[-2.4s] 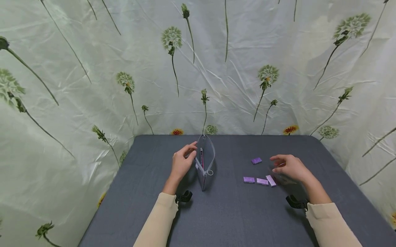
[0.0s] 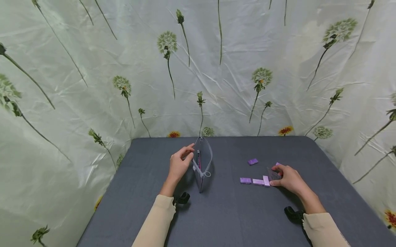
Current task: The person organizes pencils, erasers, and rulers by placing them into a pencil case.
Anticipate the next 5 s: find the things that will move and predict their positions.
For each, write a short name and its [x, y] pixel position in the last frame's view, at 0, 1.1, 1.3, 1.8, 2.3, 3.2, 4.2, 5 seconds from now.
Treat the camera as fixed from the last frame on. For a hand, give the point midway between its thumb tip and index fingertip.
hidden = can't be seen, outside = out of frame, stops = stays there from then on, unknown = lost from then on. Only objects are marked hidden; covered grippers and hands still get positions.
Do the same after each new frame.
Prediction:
clear plastic ruler: [273, 175] [276, 177] [276, 176] [276, 175] [275, 170] [260, 162] [224, 152] [209, 156]
right hand: [270, 178] [276, 176] [278, 175] [280, 174] [274, 167] [258, 159] [223, 152] [212, 156]

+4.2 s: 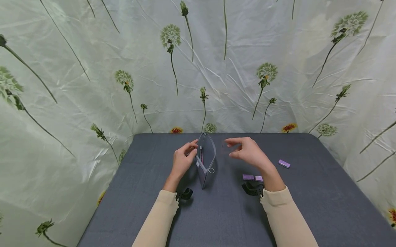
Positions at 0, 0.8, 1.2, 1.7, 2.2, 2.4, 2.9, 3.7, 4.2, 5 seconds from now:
clear plastic ruler: [228, 149] [213, 153] [210, 153] [209, 154] hidden hidden hidden hidden hidden hidden
right hand: [226, 149] [215, 153] [213, 152] [212, 151] [218, 148] [227, 146] [246, 146] [253, 158] [252, 162] [249, 162]

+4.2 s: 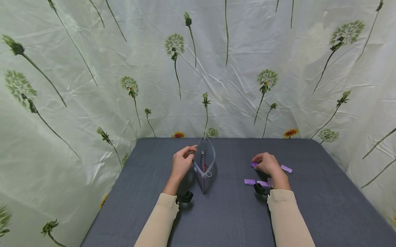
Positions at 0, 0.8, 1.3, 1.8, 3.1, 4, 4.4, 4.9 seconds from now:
dark purple eraser: [254, 165] [253, 164] [249, 159] [240, 155] [213, 151] [204, 152] stops
right hand: [253, 166] [251, 166] [246, 161] [238, 156] [211, 153] [203, 153] stops

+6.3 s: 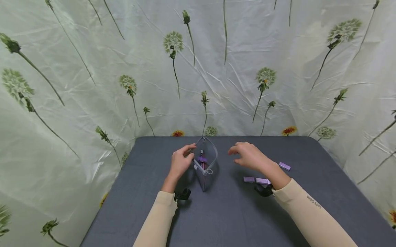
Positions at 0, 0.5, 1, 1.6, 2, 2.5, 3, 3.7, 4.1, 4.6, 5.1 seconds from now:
light purple eraser: [270, 180] [270, 180] [269, 180] [269, 179] [269, 179] [269, 180] [269, 179] [258, 172] [249, 167] [240, 164] [225, 155]
right hand: [230, 160] [247, 170] [259, 178] [267, 181] [266, 182] [266, 182] [266, 180] [255, 173] [247, 169] [237, 165] [222, 157]

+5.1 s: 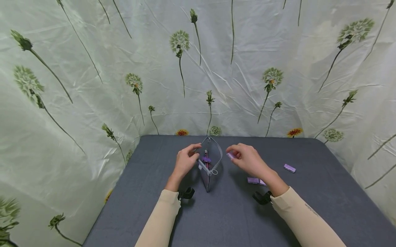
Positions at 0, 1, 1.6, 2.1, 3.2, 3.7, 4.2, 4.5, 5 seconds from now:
light purple eraser: [230, 156] [210, 154] [208, 155] [209, 164] stops
right hand: [227, 157] [209, 155] [206, 156] [211, 154] [264, 149] [284, 153] [287, 163] [287, 166] [287, 168]

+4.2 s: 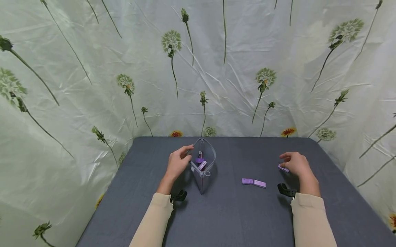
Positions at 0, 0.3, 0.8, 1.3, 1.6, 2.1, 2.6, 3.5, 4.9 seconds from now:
light purple eraser: [283, 168] [281, 166] [281, 166] [281, 167] [282, 167] [280, 166] [273, 161] [255, 156] [211, 154]
right hand: [281, 163] [281, 166] [281, 168] [282, 169] [282, 169] [280, 167] [272, 163] [255, 157] [209, 156]

